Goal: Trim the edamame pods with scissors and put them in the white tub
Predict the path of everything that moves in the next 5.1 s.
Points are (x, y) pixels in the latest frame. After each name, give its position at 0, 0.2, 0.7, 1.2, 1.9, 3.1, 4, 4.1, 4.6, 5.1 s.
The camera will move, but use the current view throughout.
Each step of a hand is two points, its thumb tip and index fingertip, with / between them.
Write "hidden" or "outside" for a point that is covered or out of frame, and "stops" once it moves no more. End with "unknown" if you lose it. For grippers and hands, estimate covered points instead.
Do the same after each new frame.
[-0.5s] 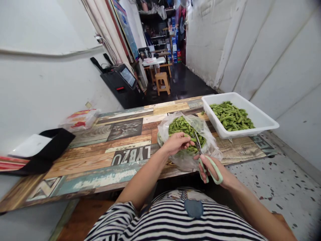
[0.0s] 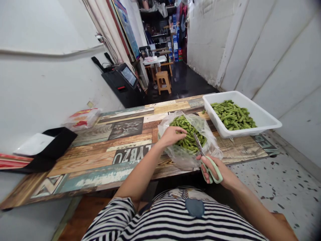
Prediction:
scissors with pale green handles: (203, 153) (203, 154) (202, 154) (202, 154) (205, 154) (200, 152) (203, 155) (206, 156) (207, 155) (213, 147)
small handful of green edamame pods: hidden hidden (186, 139) (186, 137) (182, 123) (183, 140) (192, 112) (209, 101) hidden hidden
right hand: (200, 156)/(200, 162) (200, 158)/(199, 162) (197, 159)/(197, 162) (201, 156)/(199, 164) (204, 156)/(201, 163) (196, 155)/(199, 164) (202, 156)/(202, 165) (204, 158)/(205, 167) (204, 158)/(202, 161) (208, 149)/(210, 156)

